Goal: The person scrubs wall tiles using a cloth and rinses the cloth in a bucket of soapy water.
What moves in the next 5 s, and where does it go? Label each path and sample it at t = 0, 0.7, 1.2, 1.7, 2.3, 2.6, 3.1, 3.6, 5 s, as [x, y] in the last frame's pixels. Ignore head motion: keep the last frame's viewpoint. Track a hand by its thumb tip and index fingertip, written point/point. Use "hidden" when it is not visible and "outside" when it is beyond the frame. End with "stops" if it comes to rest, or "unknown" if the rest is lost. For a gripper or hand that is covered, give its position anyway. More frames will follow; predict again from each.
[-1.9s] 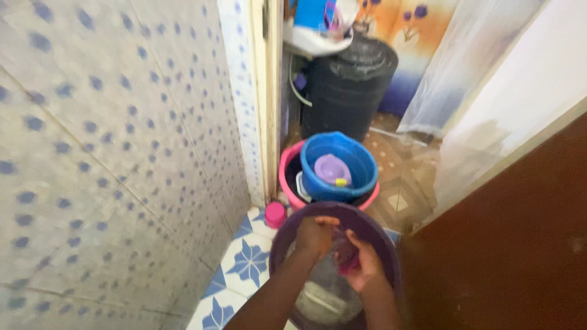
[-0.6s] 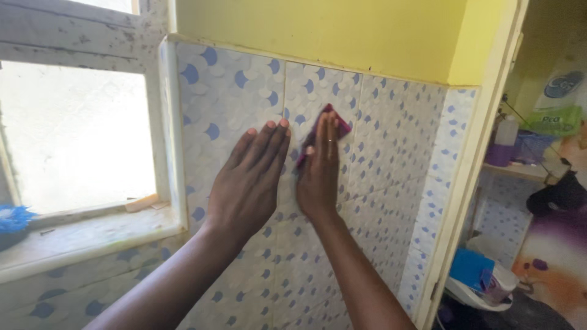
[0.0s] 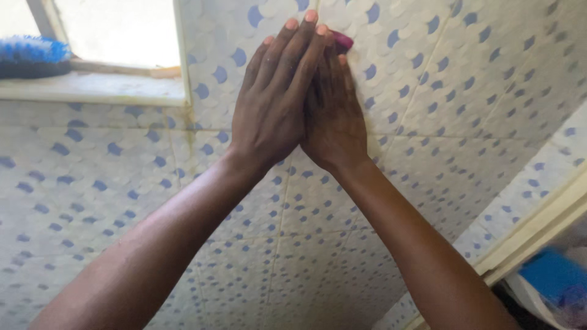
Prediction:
magenta scrubbing cloth: [330, 50] outside outside outside outside outside outside outside outside
left hand: [304, 81]/[315, 31] [319, 23]/outside outside [288, 18]/outside [155, 14]/outside outside [365, 35]/outside outside outside
right hand: [299, 91]/[320, 46] [296, 10]/outside outside [298, 6]/outside outside outside [382, 21]/outside [381, 7]/outside outside

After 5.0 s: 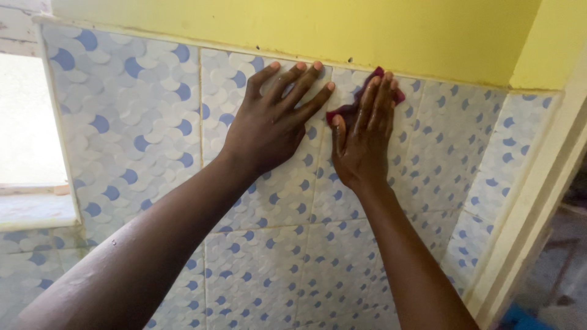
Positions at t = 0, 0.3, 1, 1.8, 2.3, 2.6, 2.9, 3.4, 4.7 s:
magenta scrubbing cloth: [367, 99] [332, 120] [367, 116] [372, 126] [387, 146] [356, 156] [354, 125] [343, 151] [188, 124]
left hand: [302, 119]/[326, 82] [303, 125]/[319, 87] [299, 132]/[313, 96] [302, 138]/[316, 95] [323, 161]/[334, 113] [317, 167]/[336, 131] [296, 176]/[313, 142] [287, 202]/[305, 166] [160, 167]/[161, 113]
right hand: [335, 115]/[376, 79] [309, 141]/[342, 100] [339, 130]/[373, 100] [344, 131]/[383, 110] [352, 153]/[391, 125] [327, 172]/[356, 138] [319, 148]/[352, 112] [309, 184]/[331, 139] [177, 171]/[170, 122]

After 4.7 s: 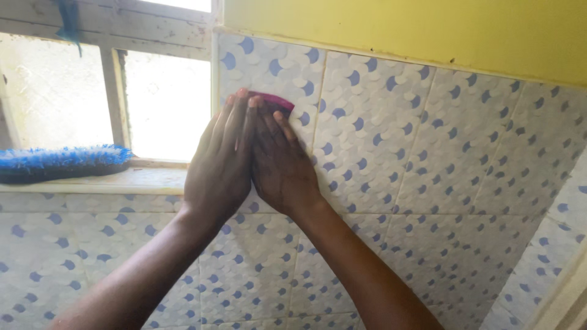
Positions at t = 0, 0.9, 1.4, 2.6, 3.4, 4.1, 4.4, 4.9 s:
magenta scrubbing cloth: [268, 110] [253, 70] [332, 92] [308, 119] [352, 129] [267, 169] [231, 187] [238, 82]
left hand: [243, 146]/[250, 100] [242, 118]/[238, 70] [299, 141]/[318, 96] [275, 174]/[274, 136] [313, 184]/[319, 145] [229, 219]/[238, 189] [197, 240]/[204, 205] [215, 152]/[214, 106]
right hand: [254, 151]/[252, 108] [250, 112]/[243, 60] [307, 132]/[317, 87] [277, 156]/[290, 112] [312, 162]/[330, 121] [234, 204]/[250, 163] [210, 223]/[214, 182] [216, 129]/[217, 70]

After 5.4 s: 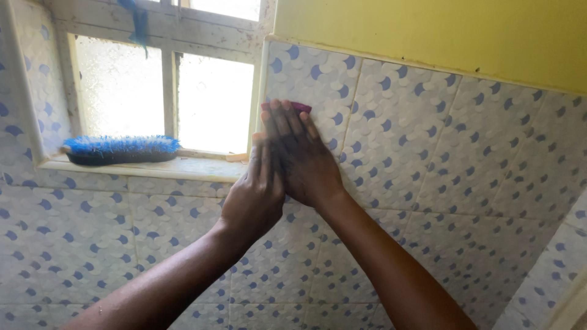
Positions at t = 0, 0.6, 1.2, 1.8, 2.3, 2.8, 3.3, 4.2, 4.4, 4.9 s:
magenta scrubbing cloth: [286, 116] [389, 84] [440, 144] [447, 201] [378, 221] [374, 231] [455, 304] outside outside outside
left hand: [278, 177]/[270, 149] [348, 147]/[357, 109] [376, 158]/[378, 112] [370, 187]/[366, 140] [356, 255]/[363, 212] [358, 266]/[365, 243] [449, 277]/[436, 279] outside outside outside
right hand: [266, 153]/[271, 108] [345, 122]/[374, 76] [415, 149]/[461, 126] [419, 209]/[457, 183] [362, 239]/[380, 207] [380, 251]/[373, 230] [450, 275]/[447, 270] outside outside outside

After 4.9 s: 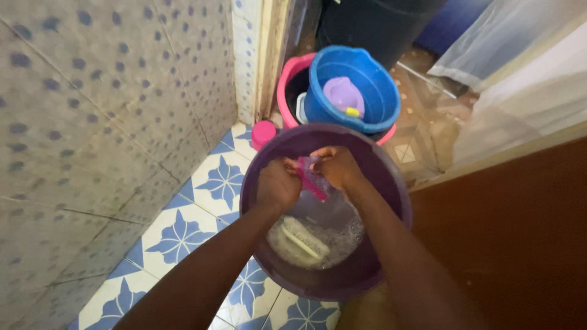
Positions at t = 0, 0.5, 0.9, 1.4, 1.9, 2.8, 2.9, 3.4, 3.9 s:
magenta scrubbing cloth: [312, 178] [310, 195] [309, 182] [315, 194] [298, 188] [307, 186] [312, 180] [314, 186] [316, 194]
left hand: [297, 171]/[297, 168] [297, 187]/[295, 179] [305, 187]/[299, 193] [291, 191]/[291, 189] [293, 198]/[281, 200] [289, 202]/[285, 195] [288, 201]/[285, 196] [294, 205]/[290, 203] [308, 175]/[308, 183]
right hand: [313, 166]/[312, 158] [333, 173]/[326, 170] [316, 190]/[319, 192] [344, 194]/[343, 181] [313, 194]/[314, 203] [314, 203]/[316, 187] [330, 191]/[327, 178] [320, 209]/[332, 184] [329, 178]/[324, 179]

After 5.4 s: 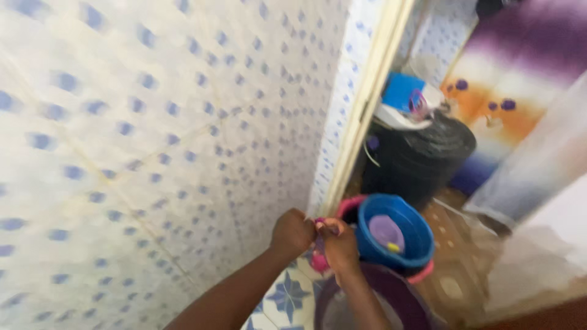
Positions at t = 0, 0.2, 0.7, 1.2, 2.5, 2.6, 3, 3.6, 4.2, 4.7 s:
magenta scrubbing cloth: [320, 235] [292, 184] [187, 39] outside outside outside outside hidden outside outside
left hand: [311, 222]/[305, 224] [275, 169]/[276, 172] [132, 71]/[148, 36] outside outside outside outside unknown
right hand: [318, 223]/[316, 225] [282, 178]/[281, 174] [200, 39]/[202, 26] [150, 18]/outside outside outside outside unknown

